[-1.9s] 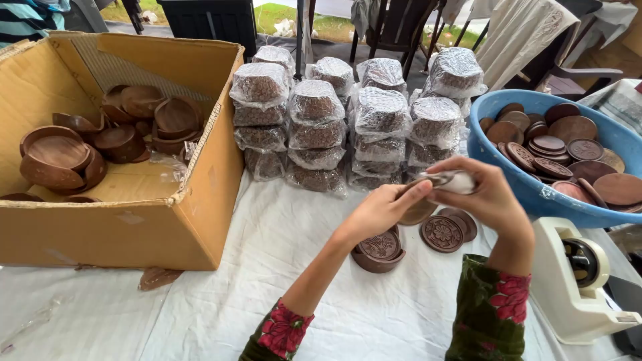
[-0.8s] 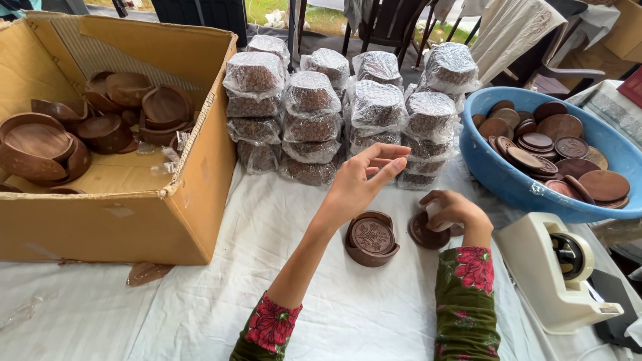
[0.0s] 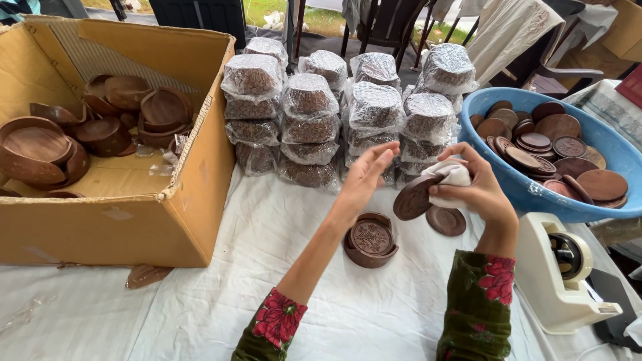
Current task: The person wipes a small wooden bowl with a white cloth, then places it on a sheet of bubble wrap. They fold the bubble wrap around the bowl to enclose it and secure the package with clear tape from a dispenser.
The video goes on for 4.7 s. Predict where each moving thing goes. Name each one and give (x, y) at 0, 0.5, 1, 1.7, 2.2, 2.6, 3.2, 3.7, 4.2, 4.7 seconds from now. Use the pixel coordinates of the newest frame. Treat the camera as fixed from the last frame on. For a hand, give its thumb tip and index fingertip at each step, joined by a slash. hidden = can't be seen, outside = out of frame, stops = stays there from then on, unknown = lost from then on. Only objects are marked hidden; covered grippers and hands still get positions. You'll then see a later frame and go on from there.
white cloth: (450, 180) (365, 178) (402, 155) (408, 156) (373, 164) (350, 186) (418, 143) (433, 149) (468, 146) (480, 146)
flower-carved wooden coaster: (416, 198) (357, 170) (386, 182) (385, 190) (365, 167) (391, 163) (395, 185) (420, 188) (395, 212) (377, 235)
left hand: (388, 153)/(396, 144) (349, 152)/(379, 145) (368, 147)/(395, 131) (384, 153)/(411, 145) (328, 139)/(376, 115) (343, 152)/(376, 127) (385, 158)/(404, 142) (432, 230)/(406, 147) (386, 240)/(400, 181) (384, 246)/(393, 201)
right hand: (432, 192)/(440, 160) (352, 179)/(354, 136) (399, 154)/(419, 109) (406, 155)/(434, 118) (371, 168)/(382, 127) (347, 195)/(344, 149) (410, 144)/(420, 121) (420, 147)/(430, 128) (452, 139)/(468, 123) (466, 140)/(482, 124)

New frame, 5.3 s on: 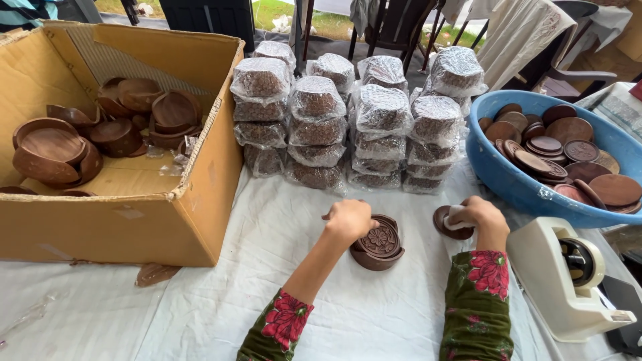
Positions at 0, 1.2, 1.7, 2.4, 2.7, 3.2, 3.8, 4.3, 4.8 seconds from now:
white cloth: (456, 216) (420, 175) (358, 172) (388, 164) (452, 138) (489, 139) (486, 140) (488, 153) (528, 141)
plain rimmed wooden coaster: (452, 222) (392, 183) (385, 179) (372, 170) (416, 201) (377, 236) stops
left hand: (379, 227)/(358, 221) (378, 149)/(413, 150) (342, 136)/(379, 114) (358, 141)/(402, 124) (420, 183)/(436, 171) (379, 232)/(372, 216) (376, 251)/(373, 230) (375, 224)/(367, 208) (371, 218)/(363, 198)
right hand: (451, 220)/(462, 209) (406, 184)/(409, 161) (347, 183)/(372, 134) (380, 175)/(413, 121) (444, 139)/(482, 110) (483, 135)/(484, 133) (478, 136)/(485, 131) (487, 139)/(492, 152) (508, 154)/(526, 142)

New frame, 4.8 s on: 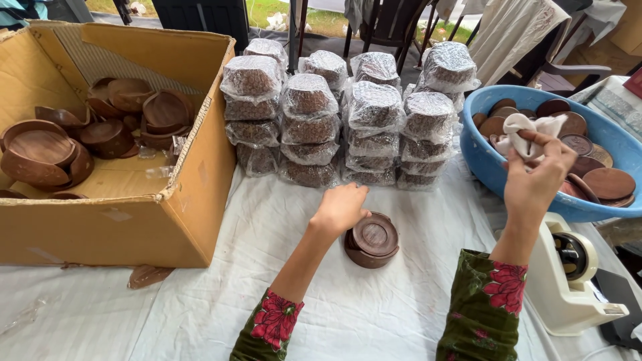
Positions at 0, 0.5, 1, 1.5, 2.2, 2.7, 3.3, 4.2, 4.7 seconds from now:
white cloth: (529, 134) (542, 166) (536, 173) stops
left hand: (369, 215)/(361, 194) (370, 214)/(359, 196) (363, 205)/(357, 207) (351, 215)/(352, 202) (353, 219)/(355, 220) (370, 264)/(351, 205) (365, 264)/(349, 201) (365, 264)/(350, 196) (356, 226)/(352, 208)
right hand: (508, 148)/(525, 135) (500, 178)/(532, 159) (417, 204)/(423, 184) (402, 163)/(411, 130) (377, 262)/(393, 193) (373, 258)/(381, 196) (372, 259)/(374, 202) (370, 264)/(376, 199) (385, 221)/(378, 209)

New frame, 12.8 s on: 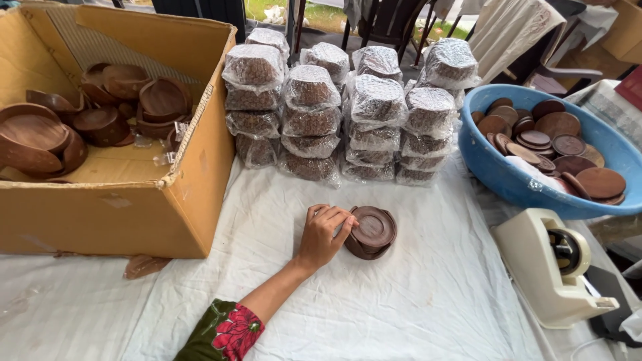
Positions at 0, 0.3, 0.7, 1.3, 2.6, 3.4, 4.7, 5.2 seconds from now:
clear bubble wrap sheet: hidden (417, 244) (397, 174) (392, 170) (392, 201) (396, 194) stops
left hand: (351, 219)/(353, 225) (329, 187)/(364, 193) (380, 139)/(359, 101) (375, 161)/(373, 104) (391, 139)/(386, 135) (392, 158)/(394, 131) (399, 142)/(394, 132) (390, 136)/(370, 118)
right hand: outside/(469, 349) (452, 206)/(449, 190) (427, 141)/(428, 128) (431, 178)/(451, 122) (399, 168)/(411, 161) (408, 166)/(421, 136) (426, 158)/(432, 149) (437, 177)/(444, 172)

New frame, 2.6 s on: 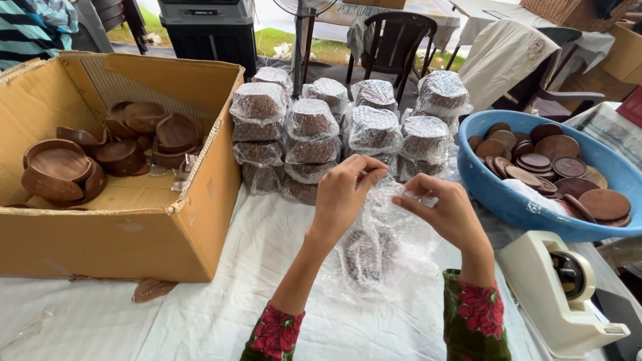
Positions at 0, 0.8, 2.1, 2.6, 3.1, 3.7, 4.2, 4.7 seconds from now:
left hand: (385, 173)/(381, 169) (387, 191)/(388, 166) (393, 176)/(389, 166) (384, 171)/(366, 153) (391, 180)/(375, 154) (373, 156)/(375, 158) (394, 194)/(373, 196) (406, 200)/(390, 190)
right hand: (394, 201)/(406, 194) (401, 200)/(413, 171) (420, 192)/(425, 183) (431, 210)/(437, 206) (439, 183)/(435, 175) (419, 179)/(430, 159) (411, 191)/(412, 182) (418, 175)/(422, 170)

